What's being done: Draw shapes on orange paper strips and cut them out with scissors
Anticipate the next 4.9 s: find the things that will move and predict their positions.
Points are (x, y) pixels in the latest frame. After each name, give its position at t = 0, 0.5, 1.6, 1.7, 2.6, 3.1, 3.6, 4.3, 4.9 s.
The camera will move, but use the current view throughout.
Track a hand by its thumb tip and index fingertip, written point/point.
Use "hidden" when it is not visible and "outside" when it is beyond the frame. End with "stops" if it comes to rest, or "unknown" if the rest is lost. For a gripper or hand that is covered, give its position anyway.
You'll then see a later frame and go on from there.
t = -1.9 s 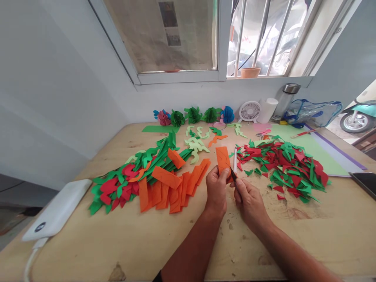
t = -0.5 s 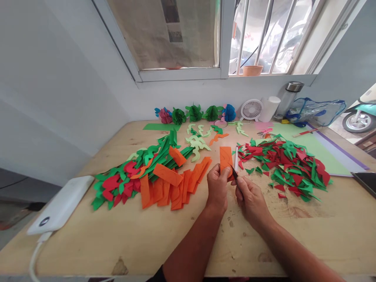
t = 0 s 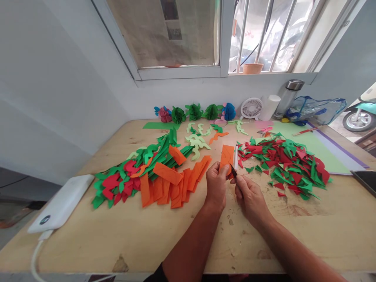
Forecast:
folded orange paper strip: (227, 161) (228, 160) (230, 161) (229, 161) (233, 162) (237, 165) stops
small black scissors: (234, 173) (235, 174) (235, 174) (235, 173) (242, 178) stops
left hand: (231, 165)/(229, 170) (231, 164)/(226, 171) (231, 167)/(229, 169) (231, 167)/(229, 170) (237, 168)/(237, 171) (244, 169)/(247, 173) (238, 166)/(237, 168) stops
right hand: (237, 175)/(232, 184) (237, 175)/(233, 184) (237, 175)/(234, 184) (238, 175)/(233, 184) (243, 172)/(243, 188) (246, 172)/(246, 189) (246, 173)/(237, 181) (243, 175)/(236, 182) (242, 175)/(236, 182)

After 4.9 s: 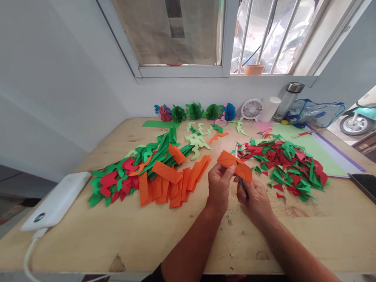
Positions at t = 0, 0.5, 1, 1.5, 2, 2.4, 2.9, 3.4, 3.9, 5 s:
folded orange paper strip: (236, 166) (235, 166) (234, 166) (234, 167) (234, 168) (233, 168) (230, 169) stops
small black scissors: (241, 182) (241, 181) (240, 177) (239, 177) (239, 176) (238, 176) (237, 170) stops
left hand: (237, 166)/(236, 169) (236, 166)/(234, 168) (234, 166)/(233, 167) (234, 166)/(233, 167) (234, 167)/(234, 168) (233, 167)/(232, 166) (231, 166)/(229, 167) stops
right hand: (242, 176)/(236, 183) (242, 174)/(236, 182) (242, 175)/(236, 184) (241, 175)/(234, 185) (241, 175)/(235, 185) (240, 176)/(238, 188) (239, 175)/(242, 192) (239, 175)/(240, 190) (240, 175)/(242, 191) (238, 176)/(241, 193)

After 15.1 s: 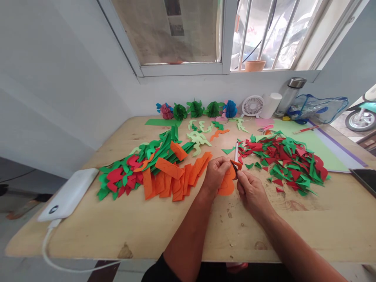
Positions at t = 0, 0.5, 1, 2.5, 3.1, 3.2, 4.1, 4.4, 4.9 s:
folded orange paper strip: (228, 176) (227, 178) (227, 178) (229, 160) (222, 154) stops
small black scissors: (236, 170) (236, 170) (236, 171) (248, 170) (242, 171) (240, 171) (236, 168) stops
left hand: (231, 164)/(228, 169) (232, 165)/(229, 169) (231, 165)/(228, 170) (230, 156)/(226, 160) (224, 154)/(221, 160) (223, 154)/(222, 159) (226, 153)/(225, 156) stops
right hand: (237, 170)/(236, 181) (236, 170)/(234, 182) (236, 171)/(235, 182) (251, 164)/(242, 171) (242, 168)/(236, 171) (241, 169)/(234, 172) (237, 164)/(231, 172) stops

